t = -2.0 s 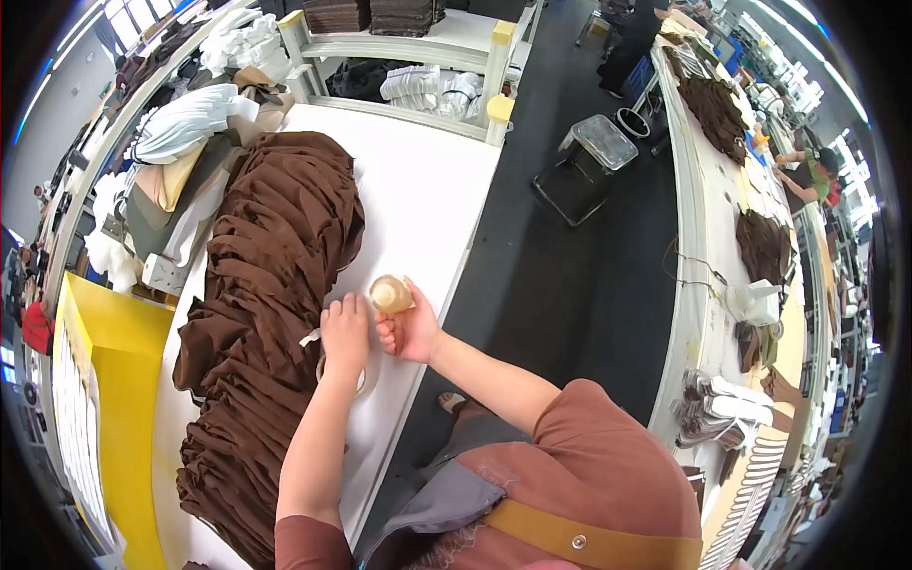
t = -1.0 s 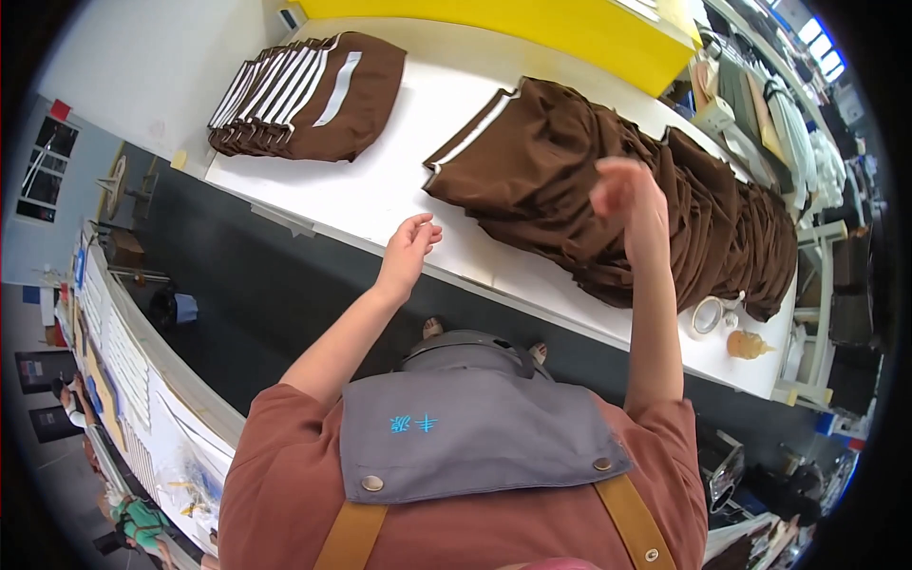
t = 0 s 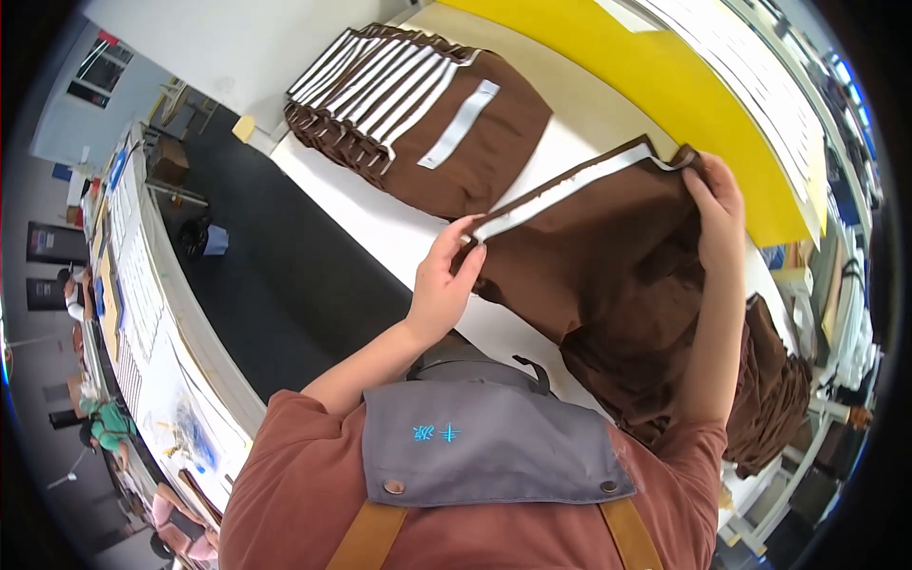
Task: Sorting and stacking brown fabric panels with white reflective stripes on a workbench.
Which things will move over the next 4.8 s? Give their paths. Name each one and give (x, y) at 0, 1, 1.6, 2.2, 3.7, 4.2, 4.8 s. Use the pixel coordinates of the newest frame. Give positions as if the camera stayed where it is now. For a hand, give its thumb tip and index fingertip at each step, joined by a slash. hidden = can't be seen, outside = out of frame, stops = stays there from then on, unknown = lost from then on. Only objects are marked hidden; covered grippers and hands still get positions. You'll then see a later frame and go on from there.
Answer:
brown panel with white edge: (591, 249) (482, 233) (484, 205) (483, 159) (479, 147) stops
brown panel with reflective stripe: hidden (594, 277) (594, 277) (594, 277) (598, 265) (613, 253) (510, 173)
left hand: (479, 248)/(474, 224) (412, 210)/(413, 199) (394, 204)/(402, 199) (410, 185)/(413, 168) (495, 288)/(499, 263) (500, 285)/(503, 274) (420, 243)/(401, 190)
right hand: (689, 172)/(687, 154) (595, 237)/(592, 204) (567, 132)/(570, 129) (504, 71)/(521, 69) (604, 197)/(612, 185) (670, 188)/(676, 183) (613, 85)/(616, 78)

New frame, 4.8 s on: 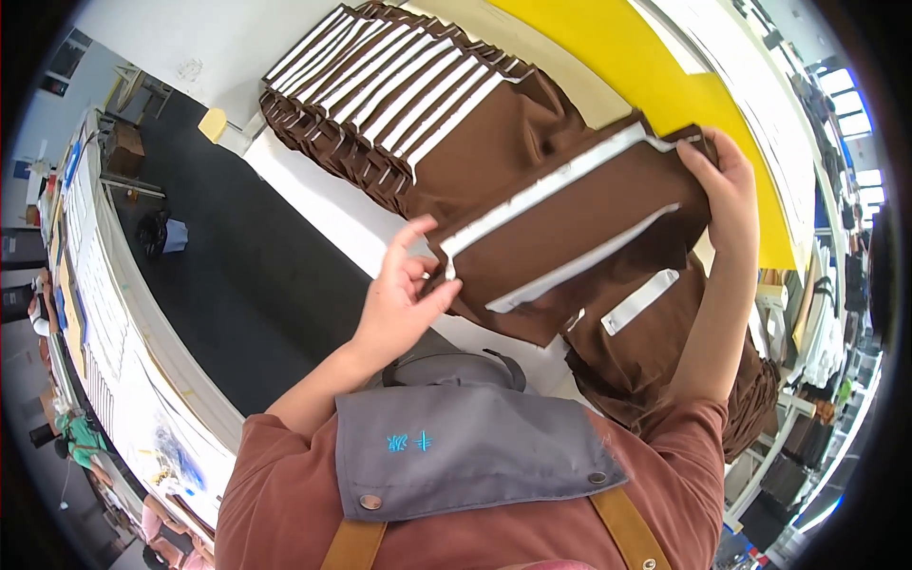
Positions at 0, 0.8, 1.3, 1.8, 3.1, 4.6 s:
brown panel with reflective stripe: (577, 235) (498, 168) (509, 170) (530, 175) hidden hidden
brown panel with reflective stripe: (641, 321) (641, 321) (641, 321) (645, 317) (544, 182) (529, 180)
left hand: (450, 288)/(425, 223) (430, 209)/(433, 190) (428, 210)/(430, 192) (437, 241)/(458, 218) (451, 229)/(456, 193) (427, 213)/(462, 196)
right hand: (676, 142)/(674, 130) (541, 94)/(552, 91) (546, 97)/(563, 88) (679, 247)/(696, 240) (582, 101)/(593, 102) (567, 104)/(587, 92)

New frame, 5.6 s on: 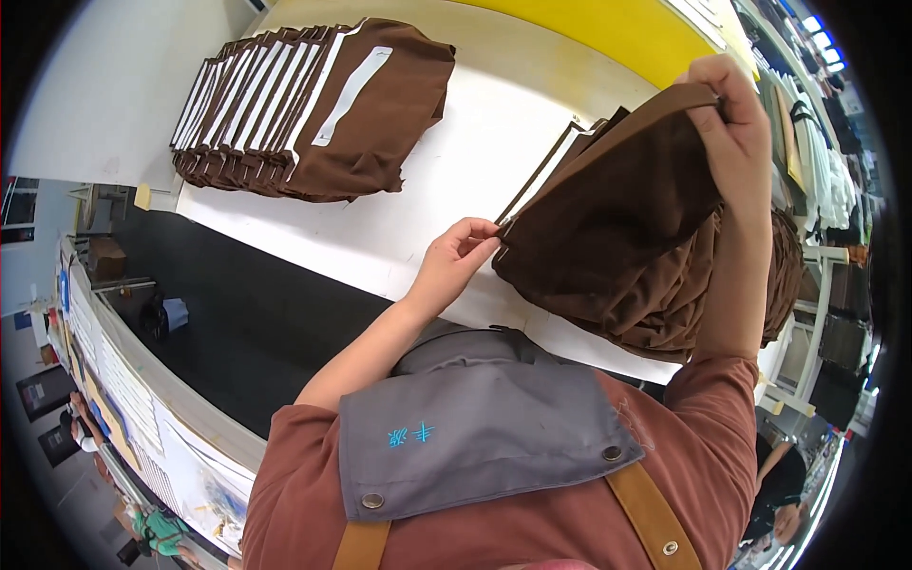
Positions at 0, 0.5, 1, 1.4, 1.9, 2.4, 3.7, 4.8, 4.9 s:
brown panel with white edge: (606, 207) (527, 181) (468, 217) (465, 191) (361, 113) (373, 122) stops
brown panel with white edge: hidden hidden hidden hidden (531, 239) (531, 239) (583, 227) (452, 198) (408, 164)
left hand: (498, 248)/(495, 232) (418, 254)/(413, 236) (383, 246)/(385, 246) (390, 275)/(382, 254) (329, 185)/(329, 167) (333, 192)/(334, 176) (489, 280)/(478, 280) (336, 262)/(329, 240) (315, 243)/(283, 212)
right hand: (677, 93)/(685, 74) (591, 62)/(601, 49) (520, 134)/(550, 145) (551, 93)/(545, 79) (417, 36)/(428, 31) (428, 55)/(443, 47) (604, 150)/(613, 133) (577, 57)/(569, 30) (502, 25)/(495, 5)

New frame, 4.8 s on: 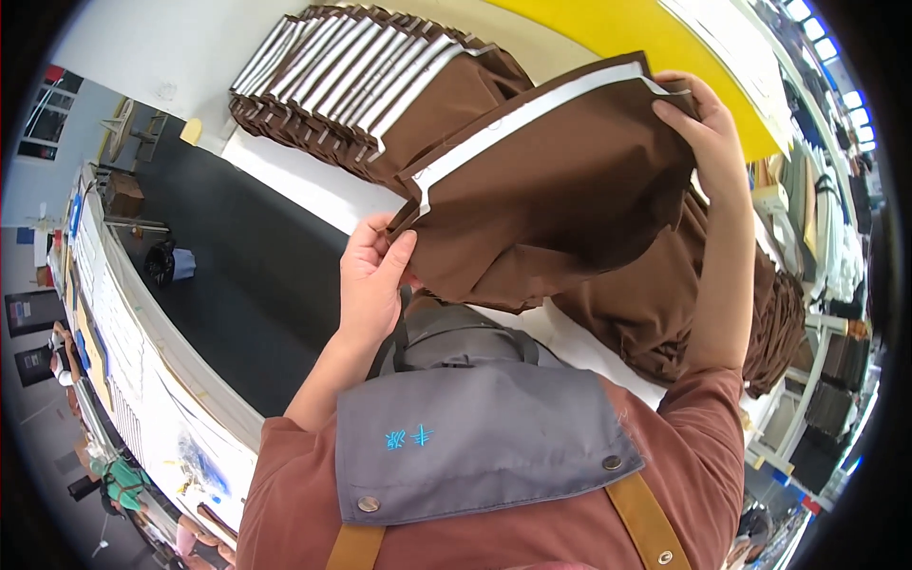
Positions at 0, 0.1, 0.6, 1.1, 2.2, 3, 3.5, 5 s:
brown panel with white edge: (549, 192) (511, 155) (462, 123) (465, 134) (469, 130) (472, 113) (478, 134) (472, 128)
left hand: (408, 232)/(402, 210) (387, 211)/(360, 174) (398, 196)/(403, 170) (403, 194)/(406, 174) (425, 203)/(441, 172) (424, 207)/(440, 175) (408, 127)/(411, 96) (418, 224)/(444, 189)
right hand: (655, 103)/(652, 79) (599, 59)/(595, 41) (521, 75)/(524, 62) (523, 84)/(527, 72) (506, 76)/(508, 62) (497, 57)/(505, 55) (498, 64)/(507, 55) (478, 64)/(486, 58)

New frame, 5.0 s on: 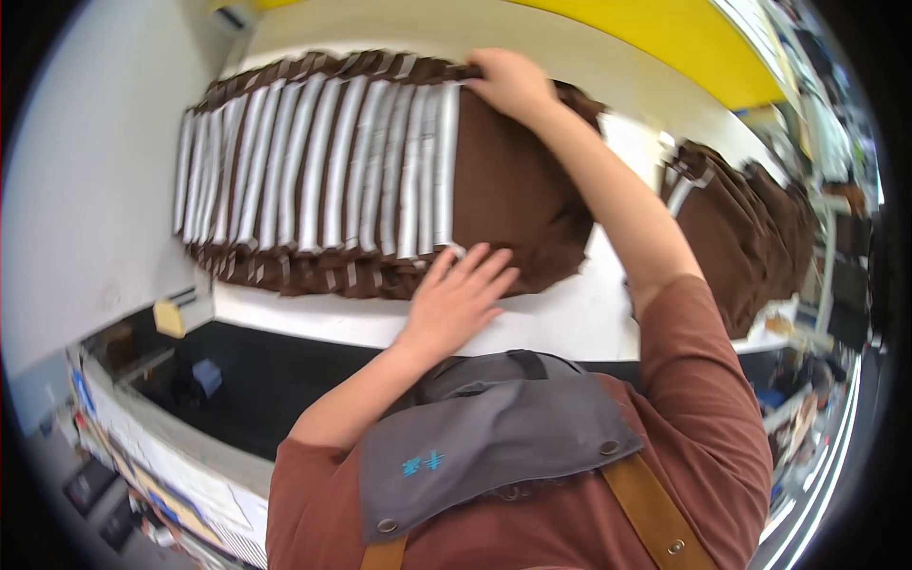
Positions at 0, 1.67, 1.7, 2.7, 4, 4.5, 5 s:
brown panel with white edge: (712, 242) (675, 308) (663, 302) (589, 250) (543, 183) (553, 195) (553, 208)
left hand: (498, 314)/(515, 271) (571, 324)/(565, 317) (564, 323)/(559, 316) (513, 322)/(471, 295) (516, 305)/(516, 295) (513, 264)/(521, 271) (492, 274)/(489, 280)
right hand: (471, 83)/(474, 70) (699, 197)/(683, 184) (684, 198)/(670, 187) (596, 61)/(594, 49) (511, 57)/(505, 45) (513, 56)/(510, 37) (528, 76)/(524, 56)

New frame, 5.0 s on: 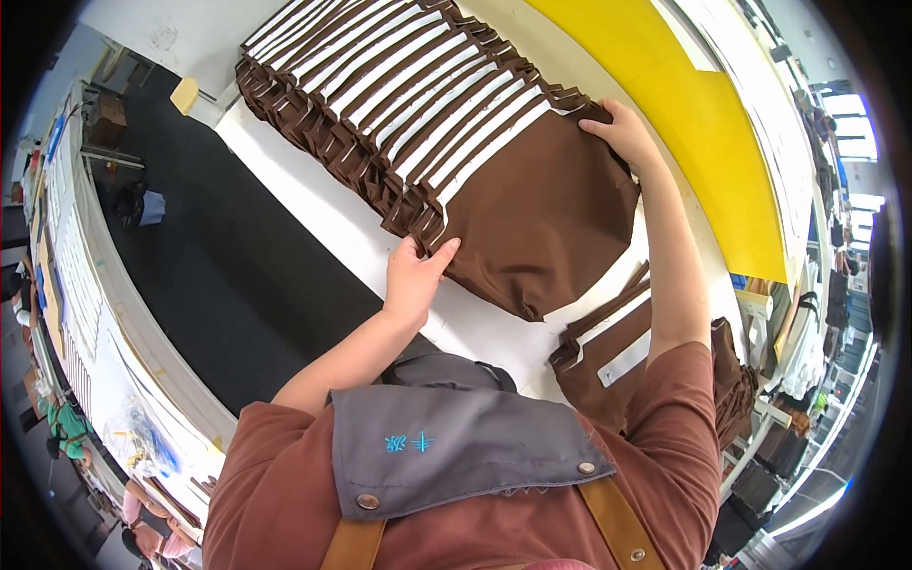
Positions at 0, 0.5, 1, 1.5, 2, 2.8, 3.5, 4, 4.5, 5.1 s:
brown panel with reflective stripe: (621, 370) (621, 370) (621, 370) (621, 370) (641, 359) (665, 391) (602, 372) (602, 401) (622, 466) (602, 451)
brown panel with reflective stripe: hidden hidden hidden hidden hidden hidden hidden (634, 371) (693, 404) (693, 404)
left hand: (455, 238)/(448, 244) (459, 243)/(450, 254) (436, 255)/(429, 260) (482, 303)/(493, 261) (555, 356)/(543, 351) (529, 365)/(526, 356) (546, 384)/(544, 374) (533, 481)/(544, 476) (552, 478)/(569, 482) (524, 480)/(541, 482)
right hand: (584, 122)/(591, 110) (581, 122)/(586, 112) (573, 126)/(580, 113) (635, 141)/(644, 128) (678, 301)/(687, 296) (748, 326)/(749, 311) (644, 322)/(639, 312) (651, 323)/(665, 326) (672, 333)/(677, 299) (628, 347)/(622, 324)

